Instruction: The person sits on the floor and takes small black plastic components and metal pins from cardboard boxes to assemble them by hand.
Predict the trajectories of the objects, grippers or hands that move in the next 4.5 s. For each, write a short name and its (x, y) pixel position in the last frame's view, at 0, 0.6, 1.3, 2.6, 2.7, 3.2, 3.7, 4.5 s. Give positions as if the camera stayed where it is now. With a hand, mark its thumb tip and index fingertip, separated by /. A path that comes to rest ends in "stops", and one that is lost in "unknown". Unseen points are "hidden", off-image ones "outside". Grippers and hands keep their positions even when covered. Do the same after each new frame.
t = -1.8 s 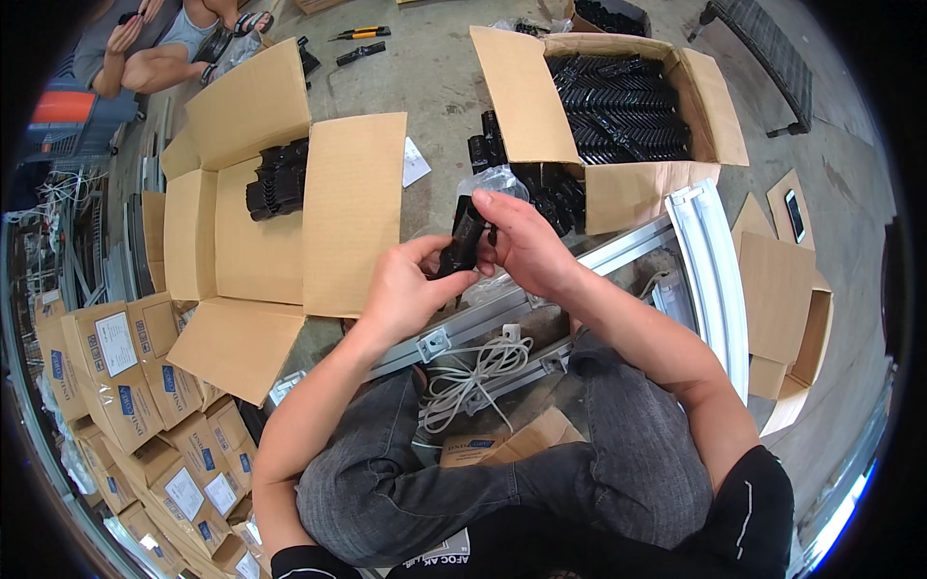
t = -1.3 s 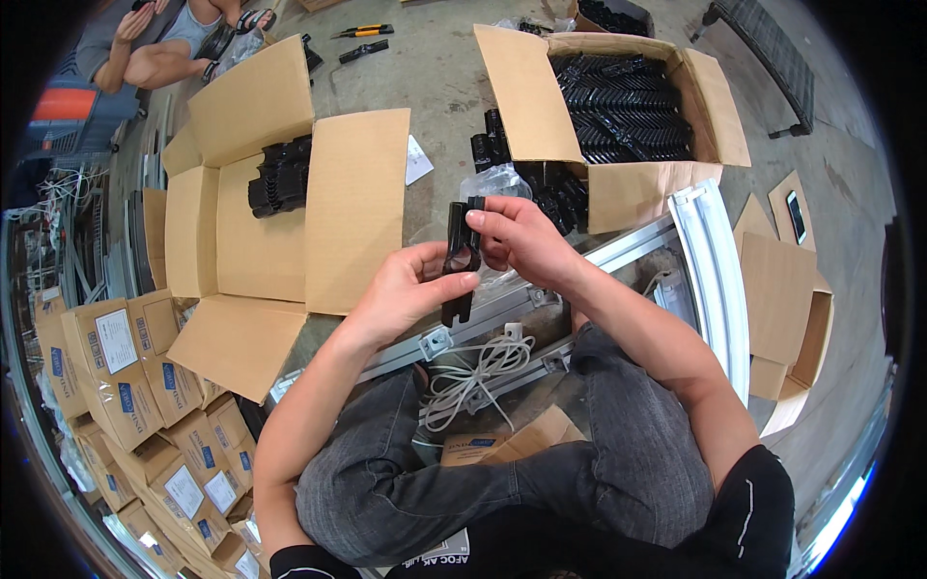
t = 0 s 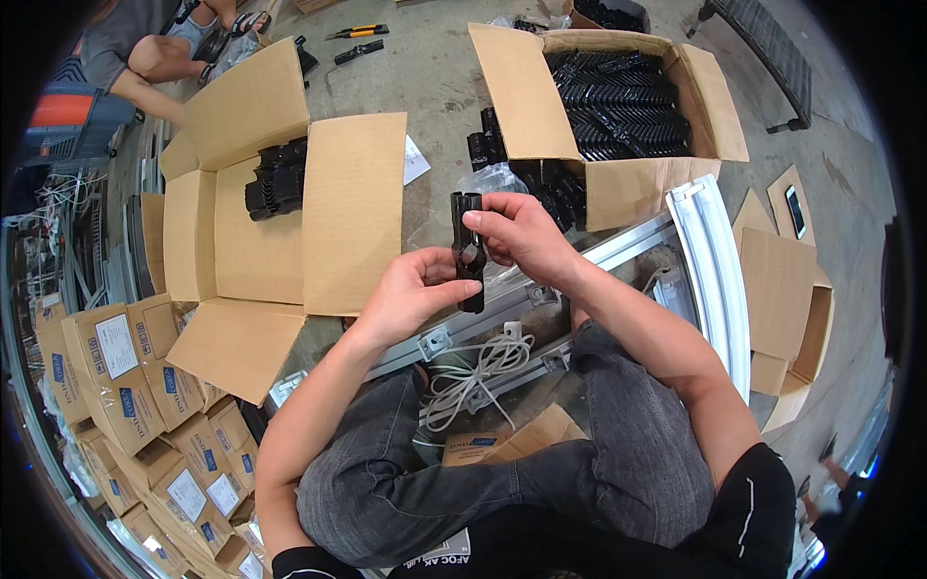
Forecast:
black tubular clamp assembly: (469, 252) (468, 249) (448, 235) (420, 235) (421, 235) (419, 228) stops
small dark metal pin: hidden hidden (475, 205) (451, 241) stops
left hand: (473, 287)/(470, 262) (475, 287)/(473, 272) (460, 271)/(460, 248) (446, 272)/(444, 234) stops
right hand: (469, 217)/(468, 225) (468, 215)/(470, 226) (486, 201)/(466, 201) (461, 252)/(455, 238) (461, 251)/(456, 238) (462, 245)/(454, 236) stops

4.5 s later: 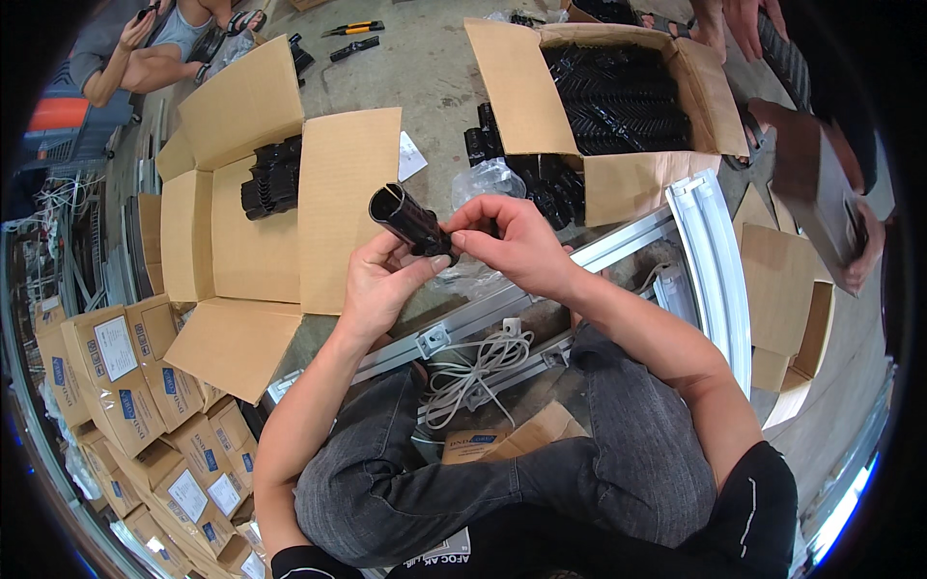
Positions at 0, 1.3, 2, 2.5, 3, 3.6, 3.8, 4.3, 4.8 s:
black tubular clamp assembly: (413, 224) (413, 233) (418, 236) (417, 227) (465, 228) (462, 231) (453, 232) (400, 207) (395, 203)
right hand: (456, 240)/(449, 234) (458, 248)/(447, 238) (458, 246)/(450, 240) (451, 243)/(453, 243) (448, 242)/(450, 240) (451, 243)/(448, 247) (453, 222)/(455, 245) (451, 216)/(447, 226) (443, 257)/(437, 257)

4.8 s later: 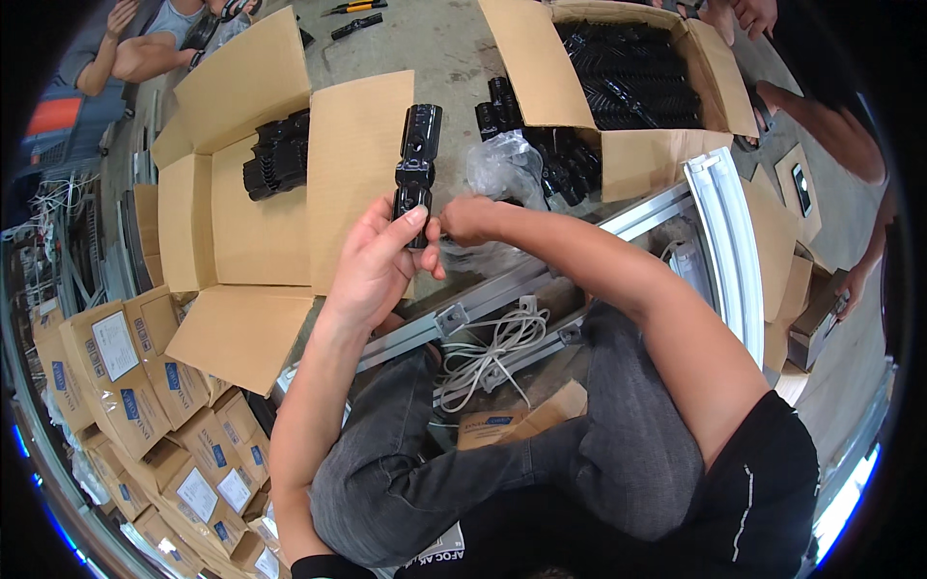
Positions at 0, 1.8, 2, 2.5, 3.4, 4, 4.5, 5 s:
black tubular clamp assembly: (416, 174) (463, 160) (459, 164) (455, 166) (444, 169) (454, 172) (461, 171) (463, 171)
left hand: (415, 210)/(424, 202) (465, 204)/(442, 181) (460, 210)/(440, 183) (460, 210)/(442, 184) (446, 212)/(432, 188) (453, 216)/(440, 192) (464, 214)/(440, 191) (467, 216)/(443, 191)
right hand: (456, 235)/(449, 234) (484, 201)/(488, 183) (481, 209)/(483, 192) (480, 208)/(487, 190) (463, 208)/(483, 201) (464, 213)/(478, 198) (472, 210)/(487, 199) (481, 202)/(497, 201)

